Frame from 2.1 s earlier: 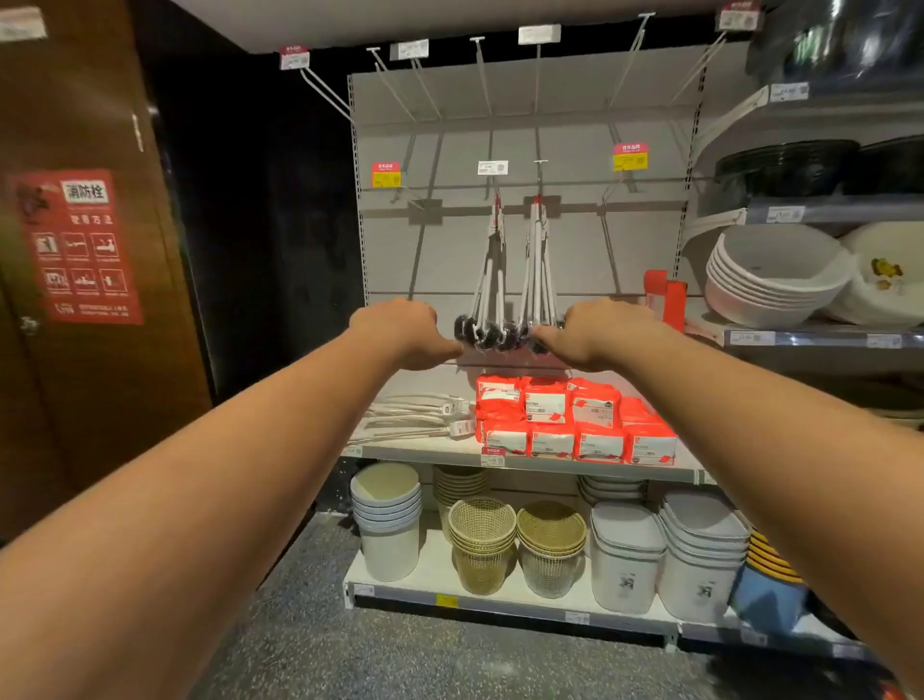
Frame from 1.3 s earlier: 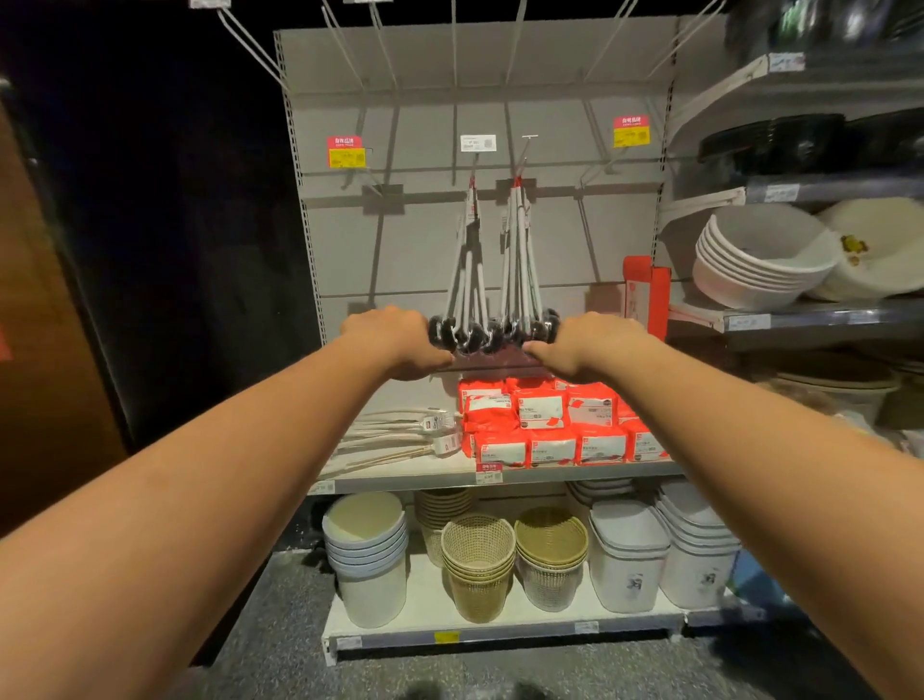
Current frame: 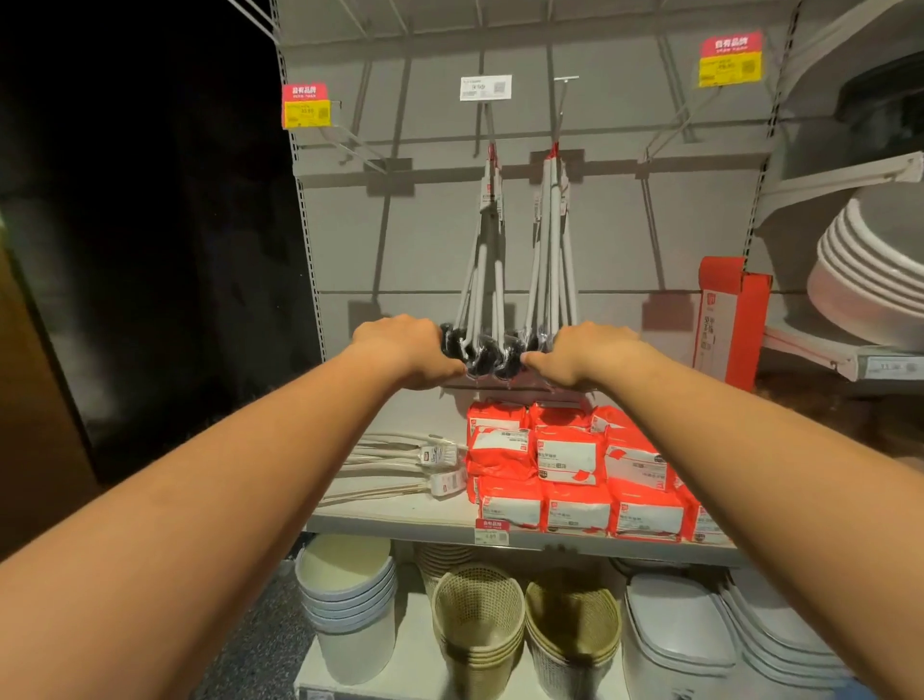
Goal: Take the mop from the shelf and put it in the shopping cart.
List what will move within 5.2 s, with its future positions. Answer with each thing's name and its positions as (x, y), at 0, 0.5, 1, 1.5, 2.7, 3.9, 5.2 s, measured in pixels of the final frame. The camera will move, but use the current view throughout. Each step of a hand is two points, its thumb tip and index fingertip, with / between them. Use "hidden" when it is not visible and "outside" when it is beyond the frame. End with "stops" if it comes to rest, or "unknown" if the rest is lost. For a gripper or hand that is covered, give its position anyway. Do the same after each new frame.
left hand: (468, 362)/(430, 358) (415, 328)/(399, 324) (411, 324)/(397, 321) (454, 311)/(438, 310) (381, 342)/(361, 345) unknown
right hand: (521, 349)/(560, 357) (460, 323)/(497, 338) (443, 318)/(478, 331) (483, 307)/(510, 314) (407, 332)/(421, 330) outside unknown

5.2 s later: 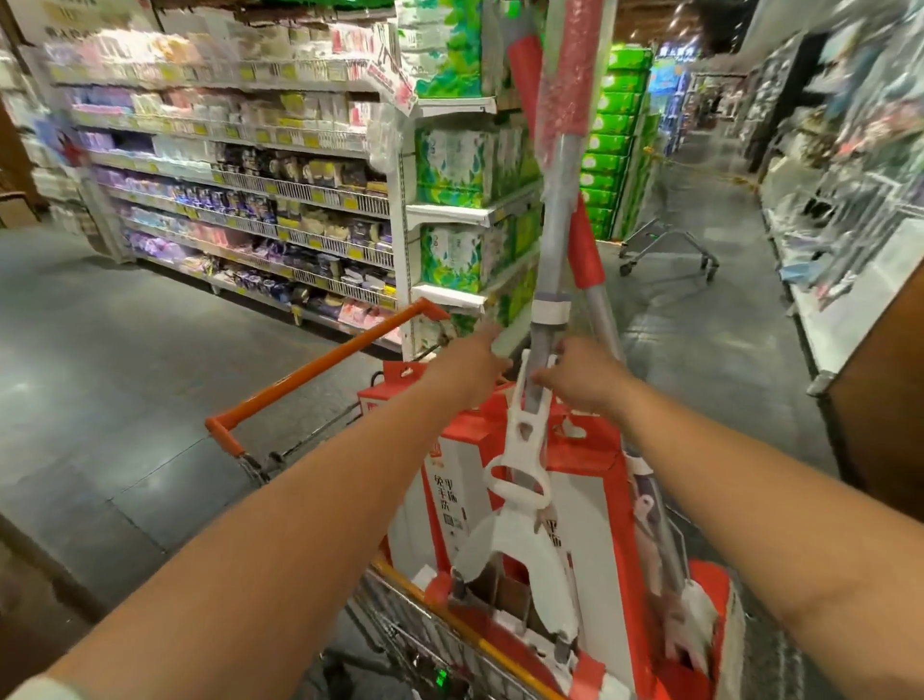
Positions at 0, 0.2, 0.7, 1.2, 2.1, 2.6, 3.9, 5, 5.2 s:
sponge mop with white Y-shaped yoke: (549, 325) (538, 323) (542, 284) (776, 194) hidden hidden hidden hidden hidden
left hand: (504, 358)/(501, 325) (512, 364)/(520, 346) (523, 340)/(547, 328) (654, 307)/(703, 293) unknown
right hand: (528, 370)/(538, 362) (526, 375)/(527, 364) (522, 341)/(542, 336) (681, 310)/(690, 282) unknown

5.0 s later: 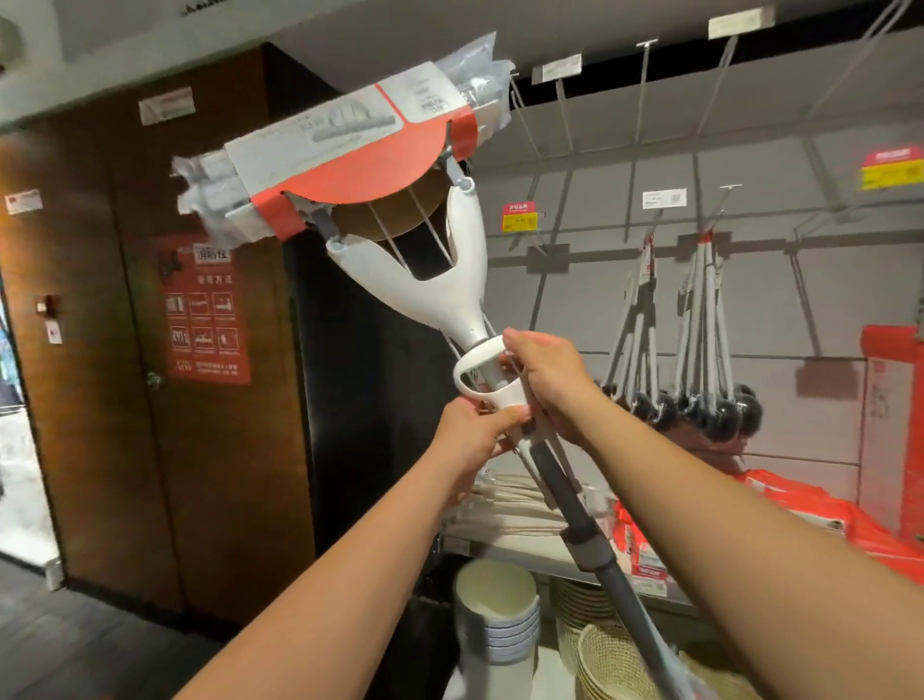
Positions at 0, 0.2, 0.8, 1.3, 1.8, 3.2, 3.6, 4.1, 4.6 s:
sponge mop with white Y-shaped yoke: (577, 527) (577, 522) (526, 423) (534, 366) (472, 307) (460, 259) (460, 251) (476, 264) (492, 272)
left hand: (527, 411)/(523, 390) (517, 378)/(529, 378) (488, 283)/(495, 283) (491, 248)/(496, 247) (451, 200)/(455, 201) (457, 172)/(459, 173) (462, 164)/(462, 169) (468, 188)/(471, 191) (482, 204)/(485, 208)
right hand: (502, 331)/(492, 348) (519, 322)/(506, 332) (524, 271)/(513, 280) (520, 235)/(510, 241) (479, 197)/(468, 207) (480, 173)/(469, 181) (486, 170)/(473, 176) (495, 184)/(484, 191) (507, 199)/(498, 206)

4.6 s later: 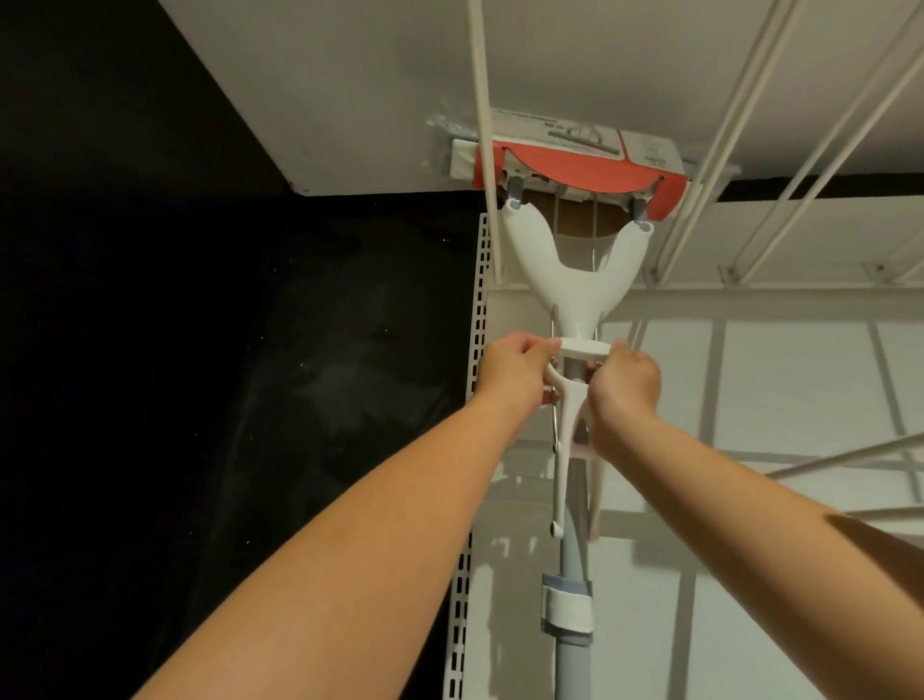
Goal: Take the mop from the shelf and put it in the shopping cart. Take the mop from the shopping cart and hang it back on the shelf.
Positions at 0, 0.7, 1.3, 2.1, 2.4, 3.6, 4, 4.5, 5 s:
sponge mop with white Y-shaped yoke: (572, 574) (568, 591) (571, 604) stops
left hand: (553, 339)/(559, 353) (540, 407)/(548, 405) (546, 513)/(548, 483) outside unknown
right hand: (621, 341)/(593, 356) (596, 392)/(580, 406) (581, 479)/(598, 479) outside outside unknown

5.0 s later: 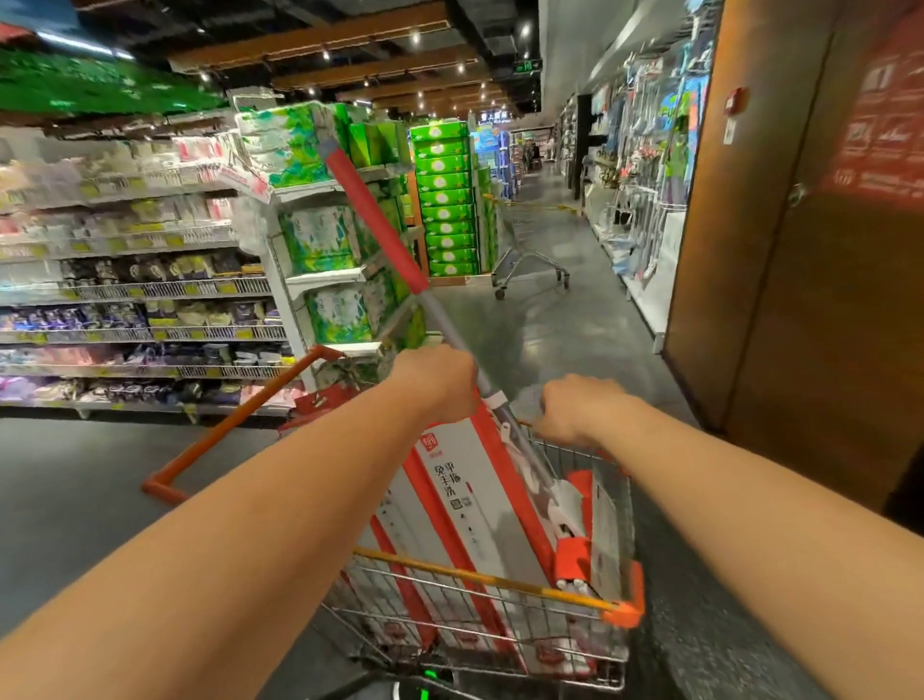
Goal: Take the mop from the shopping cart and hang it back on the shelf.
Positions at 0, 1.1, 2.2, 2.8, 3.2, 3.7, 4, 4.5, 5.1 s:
sponge mop with rounded white neck: (488, 391) (492, 396) (434, 326) (431, 306) (537, 312) (818, 384) outside outside outside
left hand: (478, 394)/(458, 394) (511, 403)/(511, 402) (448, 347)/(448, 332) (466, 325)/(462, 303) (606, 331)/(593, 304) outside outside outside outside
right hand: (532, 421)/(553, 420) (541, 417)/(550, 416) (489, 377)/(486, 395) (516, 341)/(531, 342) (675, 334)/(714, 356) outside outside unknown

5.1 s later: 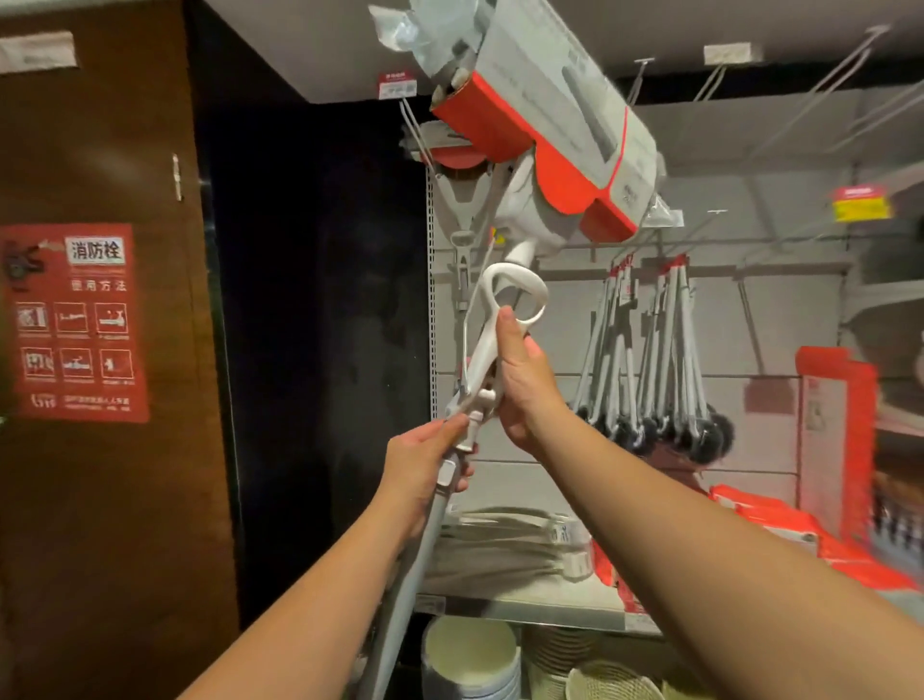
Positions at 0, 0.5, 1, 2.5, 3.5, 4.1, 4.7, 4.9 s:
sponge mop with rounded white neck: (445, 476) (520, 425) (567, 419) (460, 259) (448, 232) (448, 228) (462, 247) (460, 252)
left hand: (466, 420)/(476, 434) (529, 369)/(535, 393) (556, 301)/(540, 291) (448, 146)/(451, 145) (440, 133)/(441, 132) (447, 138)/(449, 142) (445, 170)/(448, 174) (443, 176)/(445, 180)
right hand: (497, 309)/(476, 331) (538, 301)/(530, 310) (557, 313)/(554, 318) (466, 154)/(453, 170) (460, 144)/(447, 153) (468, 145)/(462, 154) (463, 171)/(460, 186) (461, 178)/(461, 190)

